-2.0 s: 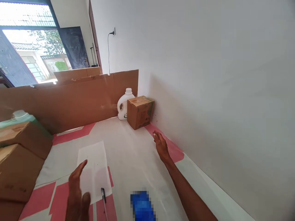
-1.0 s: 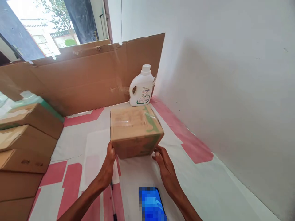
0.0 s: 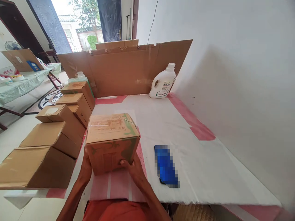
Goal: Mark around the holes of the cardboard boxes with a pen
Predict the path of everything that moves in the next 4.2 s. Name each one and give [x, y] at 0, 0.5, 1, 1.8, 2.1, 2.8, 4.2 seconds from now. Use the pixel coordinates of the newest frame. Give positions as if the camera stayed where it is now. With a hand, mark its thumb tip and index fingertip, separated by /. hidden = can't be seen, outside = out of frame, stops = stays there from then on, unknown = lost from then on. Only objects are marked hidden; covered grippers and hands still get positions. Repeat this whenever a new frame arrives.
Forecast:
cardboard box with green print: [112, 143] [123, 141] [100, 158] [109, 148] [115, 148] [110, 207] hidden
left hand: [88, 149]/[98, 145] [101, 149]/[111, 143] [88, 171]/[93, 164] [77, 169]/[95, 172] [91, 165]/[102, 151] [90, 162]/[100, 152] unknown
right hand: [121, 160]/[123, 144] [138, 151]/[139, 137] [118, 187]/[122, 154] [138, 149]/[135, 133] [139, 158]/[147, 134] [141, 202]/[133, 167] [132, 211]/[137, 176]

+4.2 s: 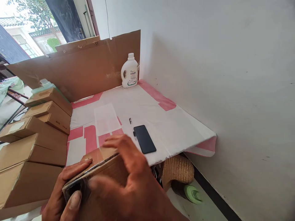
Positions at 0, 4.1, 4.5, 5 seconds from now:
cardboard box with green print: [99, 181] [93, 184] [88, 186] [91, 196]
pen with black grip: [133, 129] hidden hidden [134, 118]

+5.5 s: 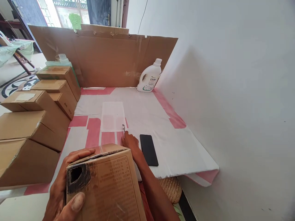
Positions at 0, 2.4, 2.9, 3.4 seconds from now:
cardboard box with green print: [107, 187] [116, 194] [115, 197] [101, 209]
pen with black grip: [124, 131] [112, 142] stops
black smartphone: [149, 150] hidden hidden [174, 159]
left hand: [83, 182]/[89, 153] [83, 187]/[92, 162] [75, 189]/[91, 160] [64, 175]/[81, 154]

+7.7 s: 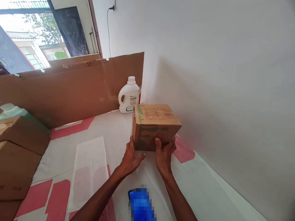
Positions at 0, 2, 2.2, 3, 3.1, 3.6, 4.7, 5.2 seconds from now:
cardboard box with green print: [155, 126] hidden hidden [128, 132] stops
small plain cardboard box with a corner hole: [9, 211] [9, 211] [9, 211] outside outside outside outside outside

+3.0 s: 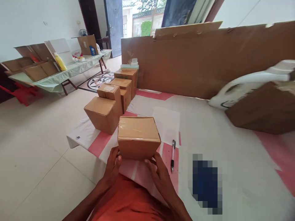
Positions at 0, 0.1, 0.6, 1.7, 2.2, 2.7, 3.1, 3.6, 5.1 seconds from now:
small plain cardboard box with a corner hole: [138, 138] [151, 139] [153, 138] [150, 135] [152, 166] [151, 181] [159, 182] [162, 186] [153, 175]
pen with black grip: [173, 155] [173, 155] [173, 155] [173, 155] [173, 155] [173, 155] [173, 155] [173, 155] [213, 174]
left hand: [119, 156]/[122, 145] [127, 159]/[130, 144] [136, 158]/[136, 139] [131, 139]/[133, 132] [132, 141]/[131, 153] [153, 146]/[148, 141] [156, 150]/[149, 146] [155, 149]/[160, 148] [161, 157]/[162, 147]
right hand: [148, 159]/[147, 148] [161, 157]/[157, 150] [171, 160]/[168, 146] [159, 147]/[161, 132] [171, 147]/[171, 139] [157, 158]/[163, 146] [166, 152]/[166, 142] [159, 153]/[163, 140] [179, 156]/[175, 157]

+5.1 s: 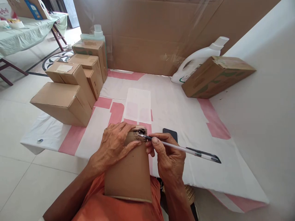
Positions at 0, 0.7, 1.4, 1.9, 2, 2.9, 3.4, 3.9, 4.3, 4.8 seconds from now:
small plain cardboard box with a corner hole: [129, 167] [129, 165] [128, 163] [128, 164] [128, 163] [127, 164] [127, 162] [120, 171] stops
pen with black grip: [182, 149] [193, 150] [155, 132] [155, 139] [155, 139] [155, 139] [155, 139] hidden hidden hidden
black smartphone: [170, 135] [170, 135] [170, 135] [173, 145] [173, 144] [184, 154] hidden hidden hidden hidden
left hand: [137, 139]/[137, 129] [136, 139]/[134, 128] [133, 135]/[130, 126] [132, 134]/[130, 126] [132, 135]/[130, 126] [131, 133]/[128, 125] [130, 132]/[127, 125] [128, 134]/[127, 127] [127, 134]/[128, 126] [129, 132]/[129, 124]
right hand: [152, 136]/[149, 137] [160, 139]/[158, 145] [151, 141]/[152, 143] [166, 146]/[177, 145] [166, 146]/[176, 146] [175, 147]/[175, 149] [159, 148]/[156, 143] [153, 144]/[133, 148] [165, 135]/[131, 148] [159, 138]/[138, 148]

